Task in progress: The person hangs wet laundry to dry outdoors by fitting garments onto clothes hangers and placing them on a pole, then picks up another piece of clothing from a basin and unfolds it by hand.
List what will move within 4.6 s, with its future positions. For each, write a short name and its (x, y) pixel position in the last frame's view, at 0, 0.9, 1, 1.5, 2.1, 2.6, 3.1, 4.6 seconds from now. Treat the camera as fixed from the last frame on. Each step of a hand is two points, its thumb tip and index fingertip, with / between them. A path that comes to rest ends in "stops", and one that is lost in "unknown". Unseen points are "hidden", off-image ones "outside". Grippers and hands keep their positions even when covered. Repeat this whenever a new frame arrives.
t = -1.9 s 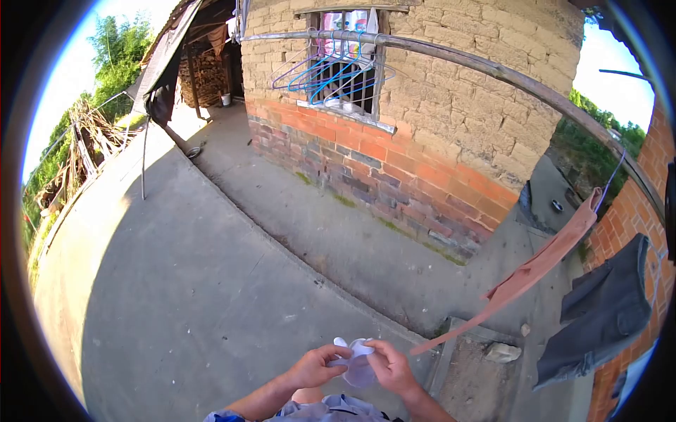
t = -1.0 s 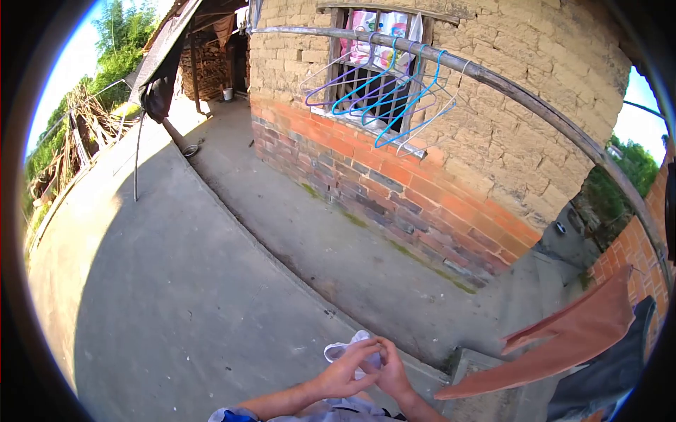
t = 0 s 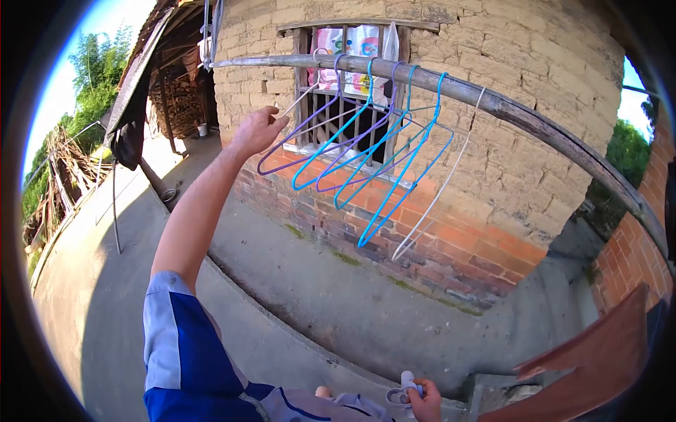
pale lavender underwear: (406, 390) (359, 385) (363, 386) (407, 370) outside outside outside outside
white clothes hanger: (312, 109) (279, 113) (256, 140) (279, 336) outside outside outside outside
left hand: (285, 120)/(274, 113) (259, 129)/(263, 135) (245, 158)/(249, 164) (268, 349)/(269, 352) outside outside outside outside
right hand: (409, 390)/(414, 380) (370, 386)/(374, 379) (375, 387)/(381, 380) (425, 380)/(429, 371) outside/(453, 421) outside outside outside

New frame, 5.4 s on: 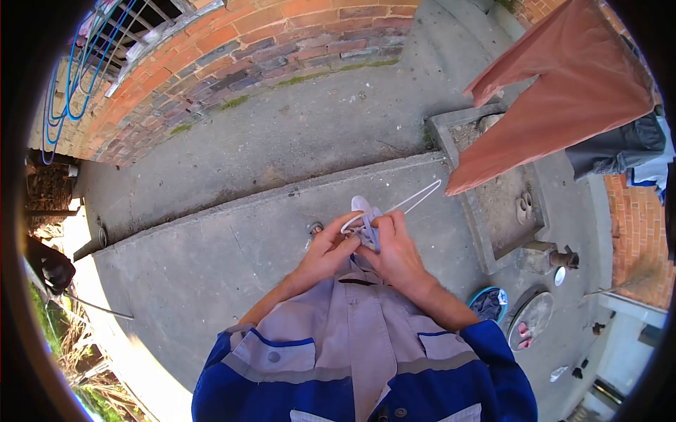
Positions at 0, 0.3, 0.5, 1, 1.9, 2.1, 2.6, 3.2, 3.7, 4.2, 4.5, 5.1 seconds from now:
pale lavender underwear: (367, 224) (383, 205) (370, 199) (364, 205) (344, 200) (341, 200) (371, 193) (405, 199) (463, 218) (475, 256) (505, 262) (565, 302)
white clothes hanger: (378, 216) (378, 211) (373, 210) (367, 221) (374, 201) (385, 198) (380, 172) (408, 173) (463, 212) (490, 235) (514, 273) (584, 286)
left hand: (355, 241)/(361, 215) (364, 235)/(362, 206) (364, 228)/(361, 202) (362, 230)/(364, 218) (348, 211)/(359, 188) (358, 208)/(364, 191) (354, 200)/(344, 190) (378, 201)/(372, 196) (409, 248)/(410, 241) (449, 247)/(454, 237) (475, 275)/(480, 268) (549, 306)/(565, 283)
right hand: (363, 243)/(377, 224) (378, 234)/(383, 223) (383, 220)/(389, 216) (386, 195)/(385, 193) (389, 219)/(395, 199) (377, 205)/(385, 179) (404, 155)/(413, 127) (434, 171)/(438, 142) (506, 200)/(516, 188) (495, 250)/(507, 244) (512, 284)/(540, 277) (584, 286)/(584, 278)

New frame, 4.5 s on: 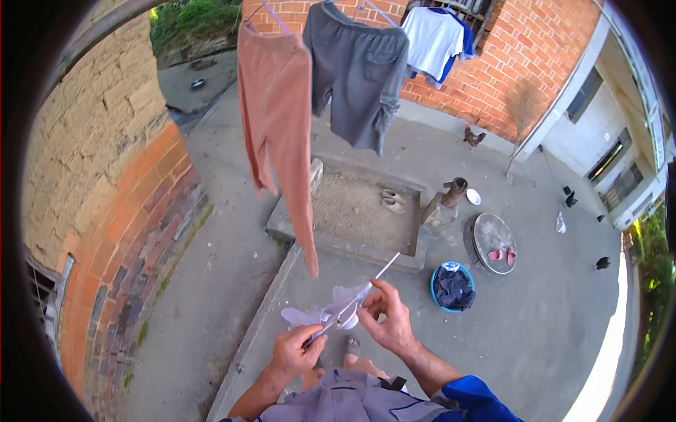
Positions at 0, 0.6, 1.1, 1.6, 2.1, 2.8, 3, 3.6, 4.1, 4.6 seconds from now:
pale lavender underwear: (333, 308) (407, 268) (420, 228) (426, 208) (426, 181) (436, 127) (440, 109) (447, 48) (435, 32) (430, 29)
white clothes hanger: (350, 305) (416, 230) (432, 207) (437, 177) (436, 162) (444, 106) (443, 85) (444, 24) (438, 11) (431, 8)
left hand: (323, 336)/(321, 329) (426, 274)/(417, 246) (440, 232)/(431, 222) (444, 190)/(438, 180) (450, 163)/(444, 158) (387, 202)/(381, 201) (379, 202)/(374, 202) (397, 175)/(396, 176) (416, 132)/(415, 134) (412, 128)/(410, 130)
right hand: (358, 312)/(374, 282) (439, 223)/(435, 217) (461, 184)/(456, 179) (456, 164)/(461, 157) (455, 144)/(453, 142) (459, 90)/(457, 91) (459, 72)/(457, 72) (458, 21)/(458, 21) (451, 7)/(450, 6) (446, 7)/(444, 6)

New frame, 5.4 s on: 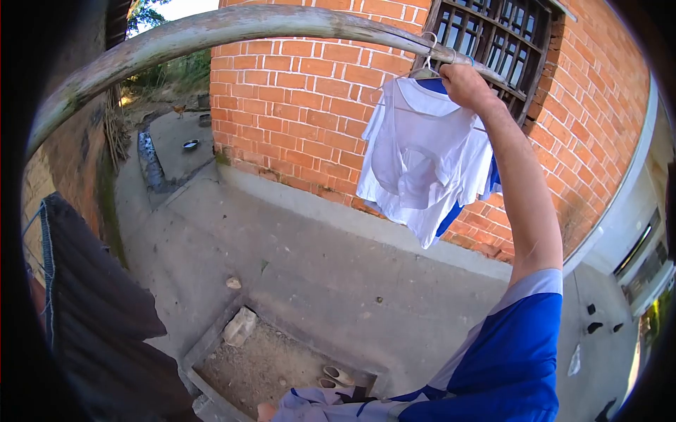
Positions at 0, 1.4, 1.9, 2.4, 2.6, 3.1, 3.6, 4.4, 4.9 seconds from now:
pale lavender underwear: (416, 151) (404, 134) (389, 170) stops
left hand: (279, 402)/(278, 401) (291, 420)/(289, 418) outside outside outside outside outside unknown
right hand: (444, 79)/(444, 77) (449, 86)/(458, 79) (337, 398)/(333, 395) outside outside outside outside unknown

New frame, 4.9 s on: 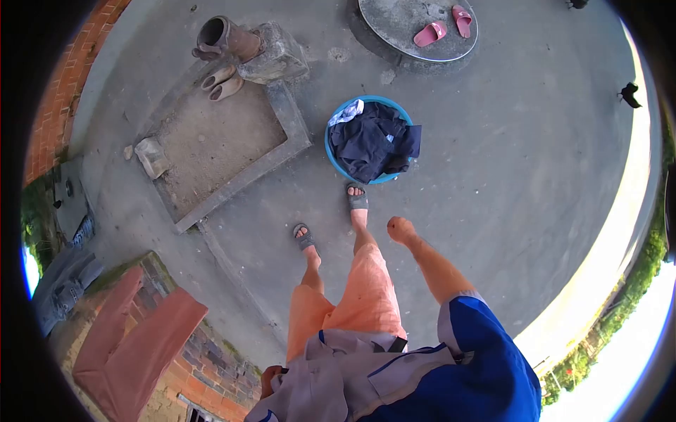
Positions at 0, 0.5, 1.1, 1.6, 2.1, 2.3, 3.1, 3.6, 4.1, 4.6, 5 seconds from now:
dark navy shorts: (373, 142) (370, 140) (372, 142) (368, 184) (374, 279) (323, 363) outside outside outside outside outside
left hand: (280, 369)/(280, 370) (298, 368)/(298, 372) (279, 348)/(280, 349) (343, 244)/(346, 237) (310, 346)/(314, 309) outside/(265, 409) outside outside outside outside outside
right hand: (389, 225)/(387, 225) (362, 174)/(368, 176) (370, 187)/(373, 181) (355, 255)/(351, 245) (372, 370)/(369, 355) (374, 348)/(381, 321) outside outside outside outside outside

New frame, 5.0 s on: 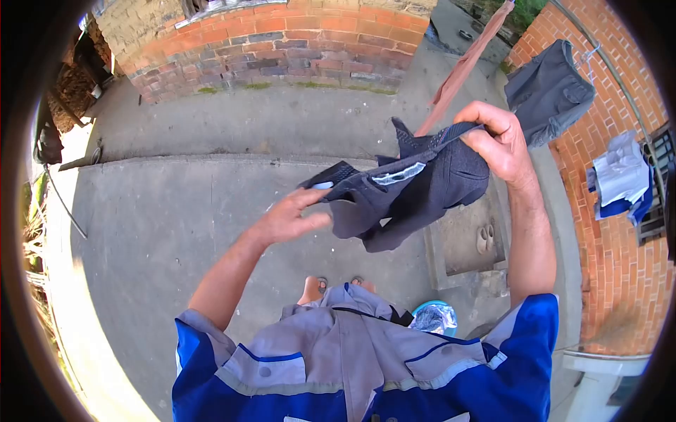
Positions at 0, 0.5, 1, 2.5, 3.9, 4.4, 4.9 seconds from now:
dark navy shorts: (407, 188) (361, 169) (329, 209) (332, 215) (356, 186) (291, 210) (164, 209)
left hand: (324, 214)/(326, 193) (244, 122)/(245, 119) (243, 190)/(233, 198) (227, 207)/(218, 208) (297, 166)/(290, 172) (257, 214)/(249, 222) (142, 222)/(135, 230)
right hand: (466, 137)/(458, 133) (492, 113)/(489, 107) (428, 159)/(424, 154) (413, 168)/(416, 159) (404, 148)/(408, 137) (328, 150)/(323, 139) (230, 117)/(227, 102)

